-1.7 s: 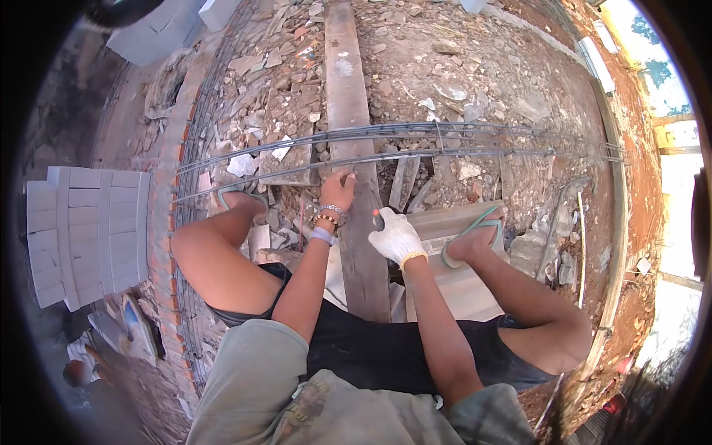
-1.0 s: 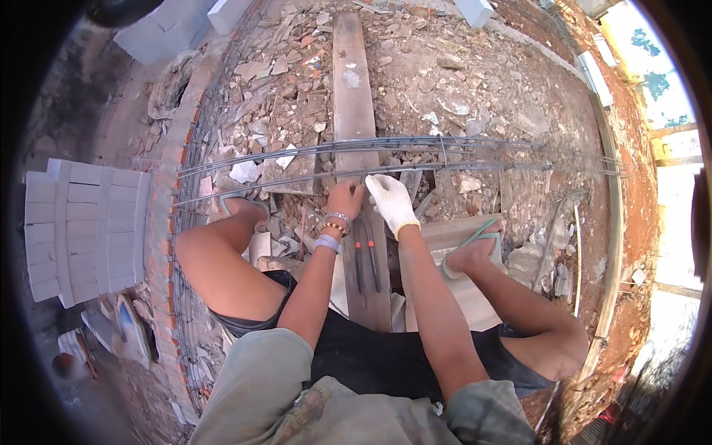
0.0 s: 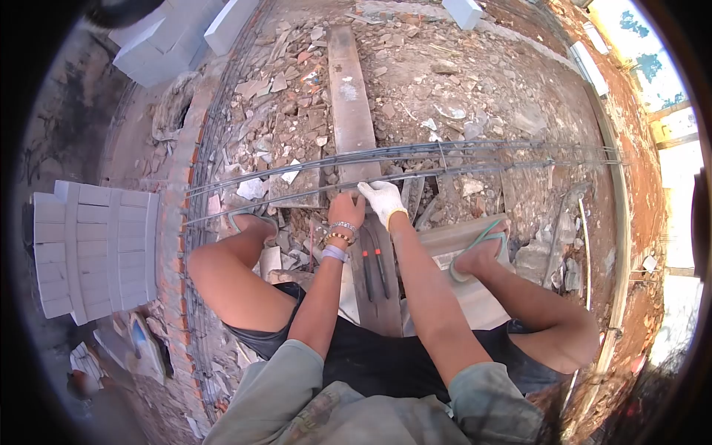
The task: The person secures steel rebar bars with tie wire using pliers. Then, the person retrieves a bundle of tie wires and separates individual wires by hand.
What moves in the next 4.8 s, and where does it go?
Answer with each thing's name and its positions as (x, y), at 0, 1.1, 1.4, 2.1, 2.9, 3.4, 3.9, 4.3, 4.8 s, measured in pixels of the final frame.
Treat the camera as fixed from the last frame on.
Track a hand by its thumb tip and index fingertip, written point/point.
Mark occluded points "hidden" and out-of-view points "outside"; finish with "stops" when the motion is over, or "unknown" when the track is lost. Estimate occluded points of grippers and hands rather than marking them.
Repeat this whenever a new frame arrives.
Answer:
black-handled pliers with orange bands: (372, 254) (372, 254) (372, 254) (372, 254) (372, 254) (369, 251) (382, 246) (374, 235) (371, 230)
left hand: (363, 197)/(359, 198) (364, 193)/(356, 194) (360, 192)/(353, 191) (357, 197)/(354, 196) (369, 182)/(369, 176) (369, 181)/(363, 175) (369, 180)/(359, 181) stops
right hand: (360, 186)/(362, 192) (365, 194)/(364, 197) (367, 191)/(365, 194) (362, 189)/(370, 193) (371, 192)/(373, 190) (369, 277)/(390, 256) (386, 274)/(387, 266) (384, 268)/(381, 247) (383, 258)/(380, 237)

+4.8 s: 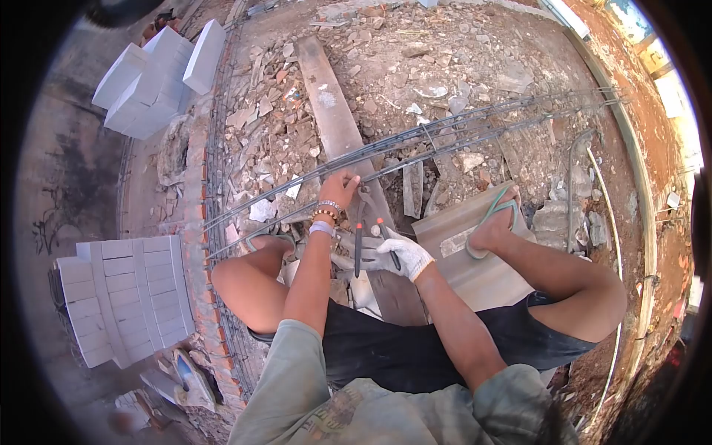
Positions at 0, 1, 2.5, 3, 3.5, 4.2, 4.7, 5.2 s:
black-handled pliers with orange bands: (369, 226) (385, 214) (396, 204) (407, 196) (410, 198) (399, 193) (399, 189) (401, 196)
left hand: (359, 179)/(353, 181) (356, 179)/(350, 178) (382, 182)/(391, 193) (408, 182)/(412, 188) (406, 180)/(405, 188) (394, 180)/(396, 190) (393, 179)/(398, 186) (395, 185)/(399, 191)
right hand: (384, 251)/(377, 232) (387, 231)/(393, 234) (404, 225)/(413, 227) (410, 218)/(413, 205) (411, 221)/(417, 213) (393, 222)/(400, 226) (410, 213)/(413, 216) (405, 221)/(406, 227)

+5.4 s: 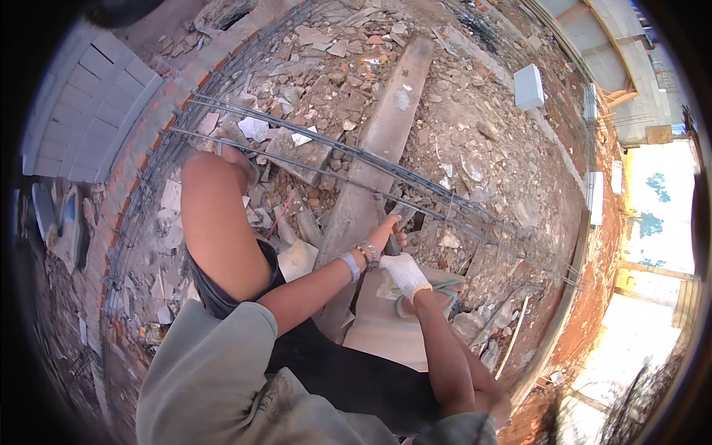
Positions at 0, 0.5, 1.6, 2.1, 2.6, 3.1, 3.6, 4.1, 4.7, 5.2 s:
black-handled pliers with orange bands: (392, 236) (390, 233) (375, 240) (382, 234) (376, 241) (377, 231) (376, 236) (376, 239) (372, 241) (362, 227)
left hand: (398, 218)/(398, 228) (408, 219)/(400, 227) (389, 223)/(376, 228) (392, 215)/(393, 229) (390, 212)/(379, 220) (382, 207)/(377, 219) (395, 213)/(385, 228) (386, 226)/(385, 239) (377, 226)/(368, 233) (371, 222)/(380, 235)
right hand: (382, 264)/(384, 270) (382, 256)/(396, 252) (377, 245)/(363, 253) (367, 262)/(371, 265) (357, 261)/(354, 273) (398, 250)/(375, 241) (362, 264)/(381, 261) (360, 265)/(366, 272) (354, 272)/(355, 278) (340, 241)/(335, 236)

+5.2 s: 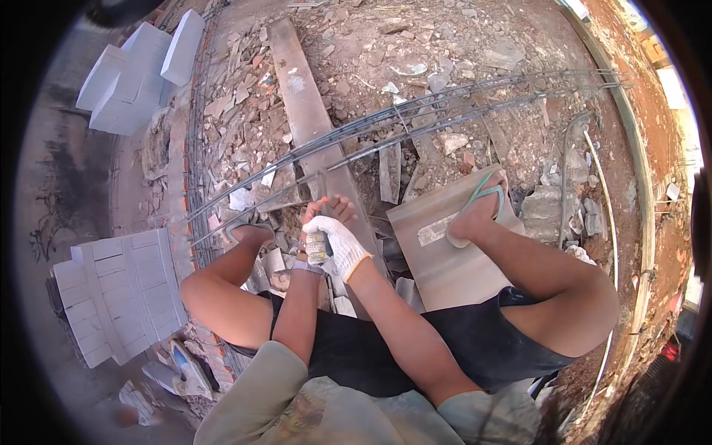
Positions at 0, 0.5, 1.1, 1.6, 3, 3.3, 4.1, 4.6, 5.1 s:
black-handled pliers with orange bands: (324, 211) (342, 210) (315, 211) (345, 193) (419, 159) (355, 214) (323, 210) (331, 214) (320, 208)
left hand: (324, 202)/(342, 204) (352, 194)/(344, 203) (321, 191)/(318, 199) (334, 175)/(327, 189) (315, 171)/(317, 169) (317, 170)/(319, 170) (312, 173)/(318, 169) stops
right hand: (312, 237)/(317, 234) (340, 238)/(358, 222) (314, 232)/(305, 249) (351, 208)/(333, 212) (415, 200)/(413, 176) (359, 239)/(358, 226) (333, 228)/(321, 215) (333, 228)/(329, 227) (330, 217)/(318, 218)

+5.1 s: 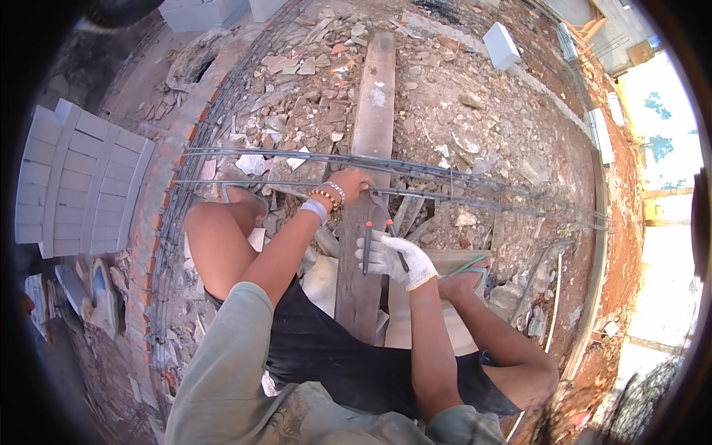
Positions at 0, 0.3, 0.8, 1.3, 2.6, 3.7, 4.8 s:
black-handled pliers with orange bands: (379, 225) (384, 220) (373, 236) (378, 221) (359, 266) (377, 221) (375, 231)
right hand: (390, 238)/(368, 231) (393, 230)/(375, 225) (371, 244)/(362, 246) (387, 230)/(368, 230) (348, 279)/(347, 283) (379, 231)/(366, 230) (377, 253)/(373, 229)

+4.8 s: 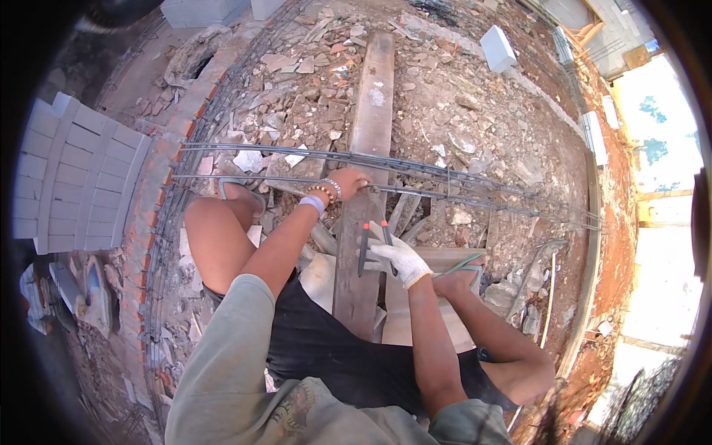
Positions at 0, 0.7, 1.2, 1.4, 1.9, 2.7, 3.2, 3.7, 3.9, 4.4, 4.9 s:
black-handled pliers with orange bands: (375, 227) (379, 223) (385, 223) (385, 223) (383, 224) (395, 218) (442, 208) (441, 251) (420, 268) (402, 269) (396, 270)
left hand: (365, 184)/(368, 184) (364, 183)/(368, 183) (365, 185)/(368, 183) (365, 184)/(369, 183) (364, 183)/(368, 183) (364, 182)/(369, 183) (373, 188)/(369, 183) (377, 187)/(369, 182) (378, 189)/(371, 181) (376, 183)/(369, 183) (379, 182)/(369, 185)
right hand: (377, 249)/(372, 226) (387, 243)/(374, 223) (395, 240)/(381, 224) (392, 238)/(384, 223) (386, 239)/(382, 222) (401, 227)/(392, 218) (440, 220)/(439, 206) (437, 258)/(436, 250) (415, 275)/(412, 267) (397, 275)/(394, 272) (392, 276)/(390, 272)

